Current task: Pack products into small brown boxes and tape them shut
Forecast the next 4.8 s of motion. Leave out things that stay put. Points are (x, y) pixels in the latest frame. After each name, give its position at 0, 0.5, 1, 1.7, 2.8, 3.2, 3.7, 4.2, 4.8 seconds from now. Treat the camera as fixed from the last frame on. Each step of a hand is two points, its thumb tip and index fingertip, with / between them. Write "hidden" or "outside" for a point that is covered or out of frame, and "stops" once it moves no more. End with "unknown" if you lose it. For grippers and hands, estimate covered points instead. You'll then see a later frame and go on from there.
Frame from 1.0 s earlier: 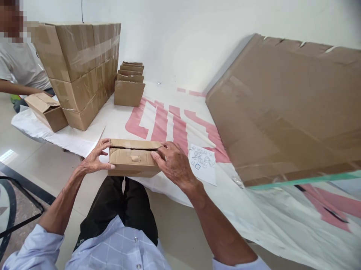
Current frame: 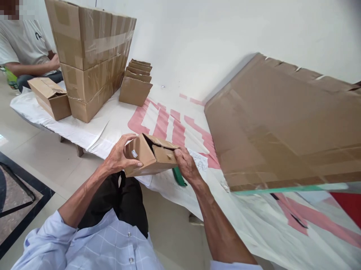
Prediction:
small brown cardboard box: (150, 155) (152, 155) (157, 154) (162, 149) (163, 151) stops
small white sticker label: (134, 154) (134, 154) (134, 154) (160, 152) (161, 155) stops
left hand: (145, 167)/(140, 138) (149, 177)/(135, 139) (152, 176)/(144, 141) (168, 178)/(155, 149) (165, 174)/(156, 152) (164, 174)/(156, 153) (166, 175)/(157, 154) (168, 175)/(158, 154) (168, 177)/(158, 154)
right hand: (176, 150)/(173, 157) (176, 150)/(175, 158) (193, 148)/(190, 147) (165, 155)/(158, 155) (166, 157)/(160, 157) (165, 157)/(160, 158) (164, 158)/(160, 160) (167, 157)/(161, 158) (167, 157)/(163, 159)

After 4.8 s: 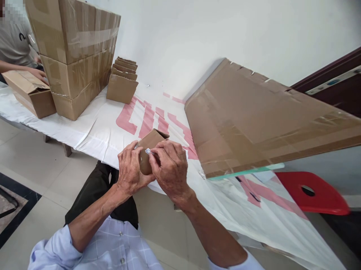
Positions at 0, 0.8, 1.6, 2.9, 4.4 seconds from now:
small brown cardboard box: (150, 147) (148, 146) (150, 147) (150, 148) (134, 145)
small white sticker label: (148, 151) (147, 151) (148, 151) (148, 152) (205, 159)
left hand: (154, 170)/(145, 149) (153, 168)/(144, 149) (154, 168)/(145, 150) (153, 168)/(145, 150) (119, 159)/(111, 134)
right hand: (153, 151)/(149, 153) (154, 150)/(150, 153) (156, 150)/(150, 154) (155, 153)/(151, 157) (205, 158)/(207, 163)

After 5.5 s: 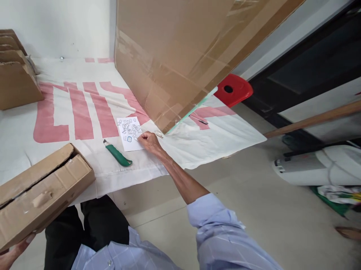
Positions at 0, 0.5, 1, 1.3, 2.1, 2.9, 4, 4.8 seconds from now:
small brown cardboard box: hidden hidden hidden (46, 189) (47, 199) (47, 205) (49, 209) (57, 204)
green utility knife: (118, 154) (118, 154) (118, 154) (118, 154) (118, 154) (117, 152) (45, 182) (97, 149)
right hand: (138, 139)/(140, 142) (138, 140)/(141, 143) (137, 140)/(139, 142) (140, 139)/(140, 142) (81, 173)/(78, 168) (121, 161)/(121, 159) (12, 210)/(44, 199) (81, 163)/(98, 162)

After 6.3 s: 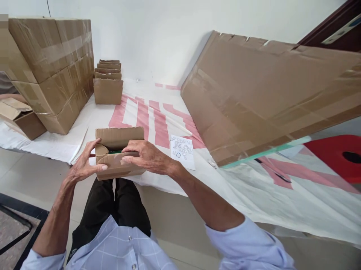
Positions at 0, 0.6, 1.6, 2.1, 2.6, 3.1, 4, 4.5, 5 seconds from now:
small brown cardboard box: (120, 154) (120, 159) (123, 151) (124, 149) (124, 148) (124, 151) (123, 156) stops
left hand: (108, 165)/(102, 139) (108, 159)/(105, 150) (106, 148)/(104, 154) (107, 149)/(102, 151) (105, 150)/(101, 151) (107, 151)/(103, 154) (109, 153)/(104, 159) (108, 153)/(105, 158) (106, 160)/(105, 147)
right hand: (123, 159)/(121, 159) (115, 151)/(112, 157) (167, 149)/(165, 153) (210, 147)/(211, 152) (217, 156)/(213, 156) (216, 158)/(215, 154) (141, 163)/(140, 152) (137, 187)/(139, 196) (146, 172)/(141, 162)

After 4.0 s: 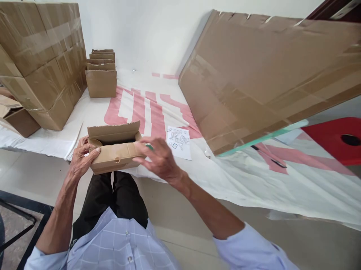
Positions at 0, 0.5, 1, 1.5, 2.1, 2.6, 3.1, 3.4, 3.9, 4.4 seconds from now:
small brown cardboard box: (116, 150) (116, 150) (115, 151) (117, 153) (114, 157) (113, 159) (116, 160) (114, 159) (128, 155) (132, 157)
green lidded can: hidden hidden hidden (119, 153) (117, 154) (116, 155) (117, 153) (117, 151) (120, 140) (121, 123)
left hand: (101, 148)/(98, 153) (100, 147)/(98, 153) (99, 154)/(98, 142) (101, 170)/(94, 132) (102, 174)/(93, 134) (102, 176)/(94, 136) (103, 175)/(98, 137) (103, 173)/(98, 138) (106, 164)/(100, 129) (103, 147)/(92, 106)
right hand: (135, 156)/(133, 144) (130, 179)/(133, 187) (139, 164)/(133, 154) (134, 175)/(128, 173) (124, 159)/(120, 150) (124, 161)/(118, 151) unknown

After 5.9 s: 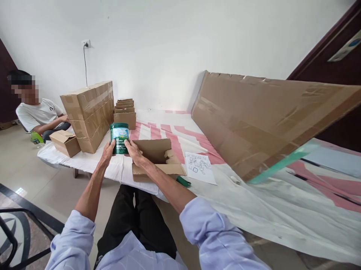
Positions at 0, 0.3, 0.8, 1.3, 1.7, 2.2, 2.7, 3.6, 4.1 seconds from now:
small brown cardboard box: (155, 160) (155, 160) (155, 160) (155, 160) (155, 160) (160, 162) (162, 169) (126, 133) (125, 134)
green lidded can: (120, 139) (119, 139) (121, 135) (128, 125) (112, 128) (114, 142) (125, 128) (126, 119) (126, 119)
left hand: (115, 138)/(117, 141) (114, 138)/(117, 143) (117, 134)/(119, 136) (126, 132)/(123, 122) (122, 141)/(110, 131) (118, 149)/(109, 143) (128, 133)/(123, 129) (127, 153)/(124, 156) (129, 147)/(125, 151)
right hand: (124, 138)/(121, 140) (124, 139)/(121, 141) (128, 135)/(123, 136) (138, 130)/(131, 120) (150, 138)/(149, 130) (171, 155)/(171, 159) (176, 158)/(177, 161) (139, 134)/(139, 135) (181, 178)/(181, 176)

